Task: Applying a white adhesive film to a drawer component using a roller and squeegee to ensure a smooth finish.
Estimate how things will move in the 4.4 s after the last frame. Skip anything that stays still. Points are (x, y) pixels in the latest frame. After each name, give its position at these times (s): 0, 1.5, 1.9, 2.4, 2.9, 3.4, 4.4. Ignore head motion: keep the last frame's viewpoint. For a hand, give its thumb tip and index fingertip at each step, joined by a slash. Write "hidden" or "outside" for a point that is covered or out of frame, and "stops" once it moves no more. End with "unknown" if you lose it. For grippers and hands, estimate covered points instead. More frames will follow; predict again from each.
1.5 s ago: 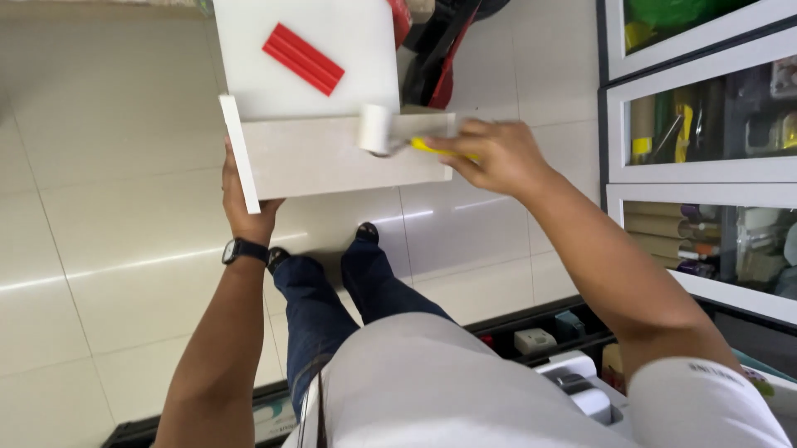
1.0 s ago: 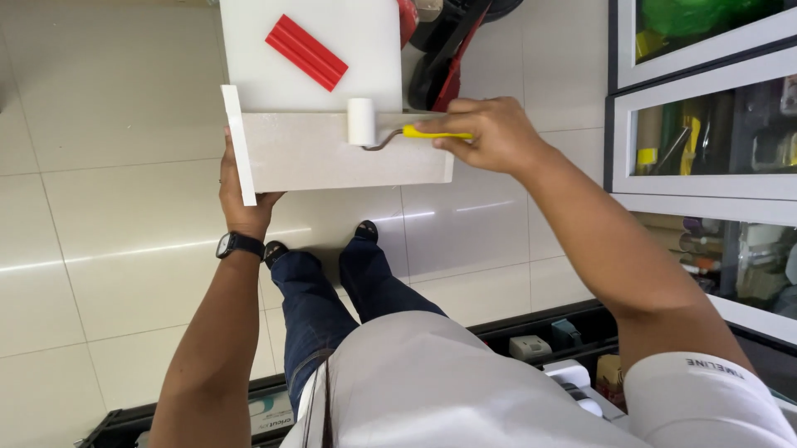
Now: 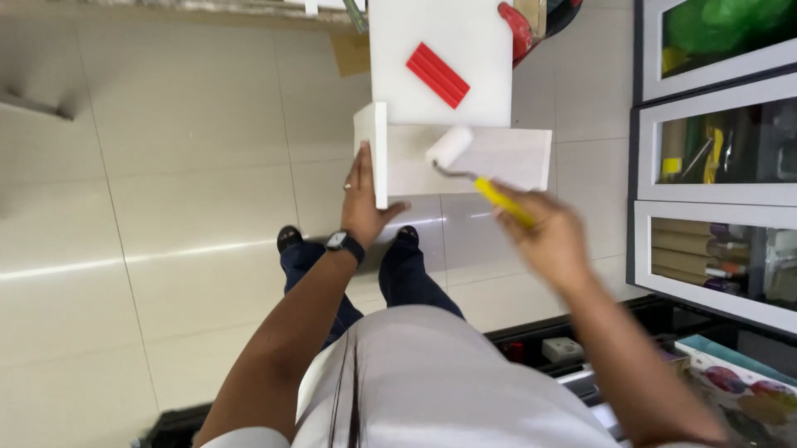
small paint roller with yellow handle: (477, 180) hidden hidden hidden outside stops
white wooden drawer: (458, 159) (423, 156) (456, 160) stops
left hand: (409, 206)/(362, 143) (355, 183)/(363, 137) (364, 169)/(369, 124) (359, 203)/(372, 162) (323, 155)/(340, 133) outside outside

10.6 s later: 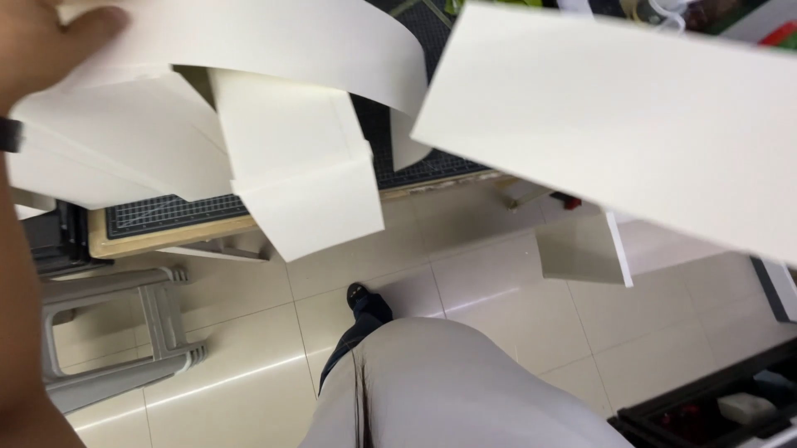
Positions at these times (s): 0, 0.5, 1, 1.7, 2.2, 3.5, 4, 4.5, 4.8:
red plastic squeegee: hidden (645, 180) (645, 180) (645, 180) (642, 166) (646, 140) stops
white film sheet: hidden hidden outside outside outside (692, 229) (671, 238) (668, 238) (664, 239)
curled white film sheet: (261, 44) (393, 98) (393, 98) hidden hidden hidden hidden hidden hidden
left hand: (120, 13)/(65, 39) outside outside outside (627, 166)/(645, 165) (652, 214)/(655, 202) (637, 217)/(645, 203) (631, 216)/(643, 201) (627, 217)/(642, 201)

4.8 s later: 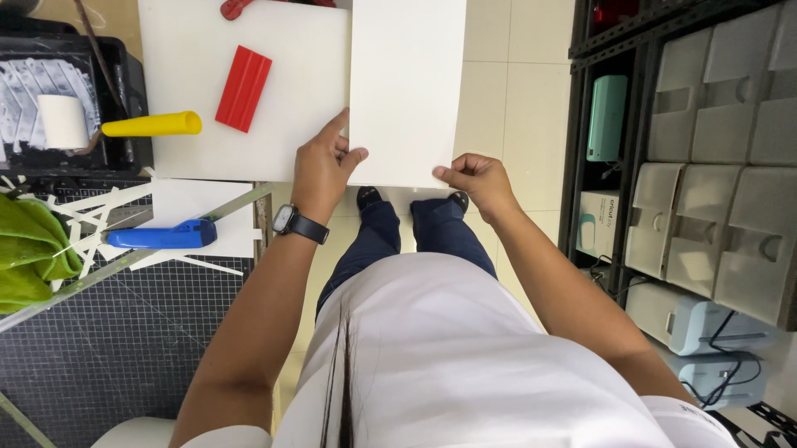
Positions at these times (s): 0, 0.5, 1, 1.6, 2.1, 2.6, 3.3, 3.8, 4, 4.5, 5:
white film sheet: (405, 93) (405, 95) (405, 95) (405, 97) (405, 98) (405, 98) (403, 97) (403, 80) (402, 66) (395, 64) (388, 55)
left hand: (359, 152)/(342, 114) (358, 153)/(343, 115) (360, 155)/(342, 111) (360, 155)/(341, 108) (359, 155)/(340, 107) (360, 156)/(342, 108) (358, 158)/(347, 112) (436, 146)/(425, 101) (436, 146)/(415, 100) (446, 154)/(404, 95) (445, 136)/(391, 88)
right hand: (438, 173)/(447, 175) (436, 177)/(445, 177) (435, 177)/(444, 176) (437, 176)/(445, 175) (436, 177)/(445, 176) (436, 176)/(445, 174) (435, 176)/(443, 176) (440, 164)/(455, 137) (422, 137)/(409, 112) (385, 29)/outside outside

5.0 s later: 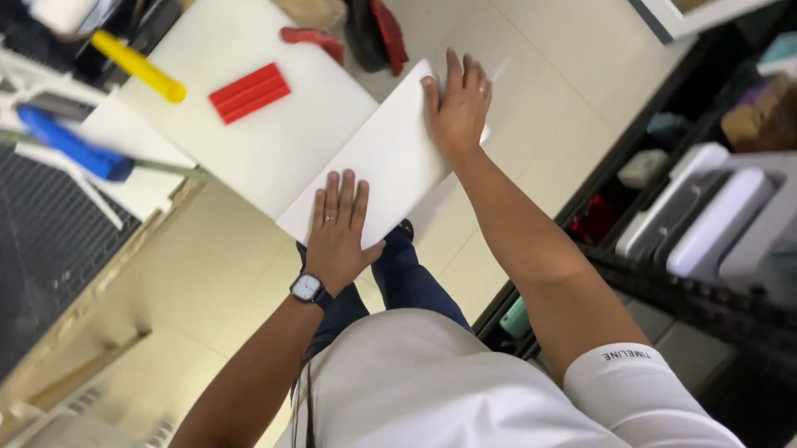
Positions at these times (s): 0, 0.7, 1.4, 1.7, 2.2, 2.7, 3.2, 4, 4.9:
red plastic squeegee: (249, 93) (247, 131) (316, 257) (334, 275) (320, 261) (345, 279) (298, 244) (408, 123) (413, 157)
white film sheet: (384, 156) (378, 192) (376, 181) stops
left hand: (383, 242)/(364, 183) (326, 257)/(312, 252) (317, 267)/(303, 242) (318, 271)/(303, 242) (322, 272)/(304, 241) (321, 272)/(305, 242) (320, 275)/(303, 243) (313, 273)/(301, 247) (318, 257)/(301, 246)
right hand: (429, 77)/(451, 50) (271, 131)/(242, 117) (329, 250)/(315, 248) (349, 266)/(337, 265) (333, 248)/(321, 248) (356, 266)/(348, 269) (312, 235)/(300, 235) (416, 134)/(419, 105) (425, 179)/(428, 167)

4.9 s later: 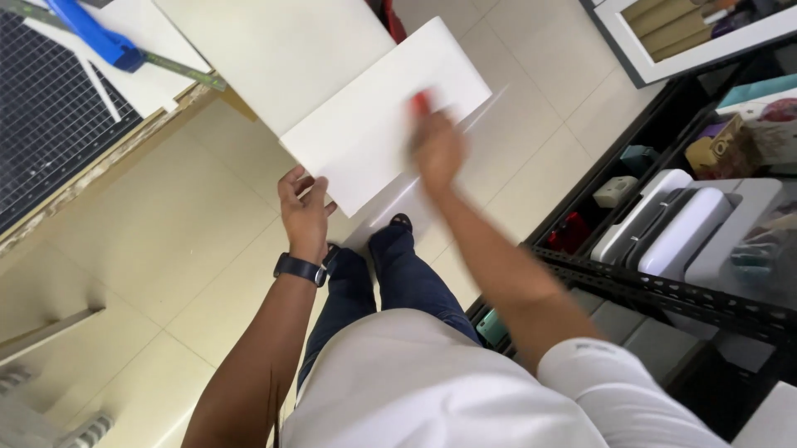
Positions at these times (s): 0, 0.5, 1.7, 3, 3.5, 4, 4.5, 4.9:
white wooden drawer: (384, 119) (384, 119) (384, 119) (384, 119) (384, 119) (384, 119) (376, 119) (333, 158)
red plastic squeegee: (421, 105) (335, 178) (313, 177) (463, 87) (424, 103) (335, 123) (476, 84) (433, 114)
white film sheet: (385, 116) (385, 116) (385, 116) (385, 116) (385, 116) (385, 116) (382, 111) (332, 152)
left hand: (319, 179)/(302, 169) (307, 176)/(302, 169) (291, 186)/(301, 170) (313, 185)/(307, 170) (311, 180)/(306, 170) (308, 175)/(308, 168) (349, 172)/(292, 149) (413, 149)/(394, 106)
right hand: (429, 129)/(433, 119) (351, 201)/(330, 173) (328, 170)/(315, 170) (462, 103)/(477, 78) (434, 119)/(433, 123) (353, 151)/(343, 134) (469, 80)/(473, 69) (431, 121)/(431, 101)

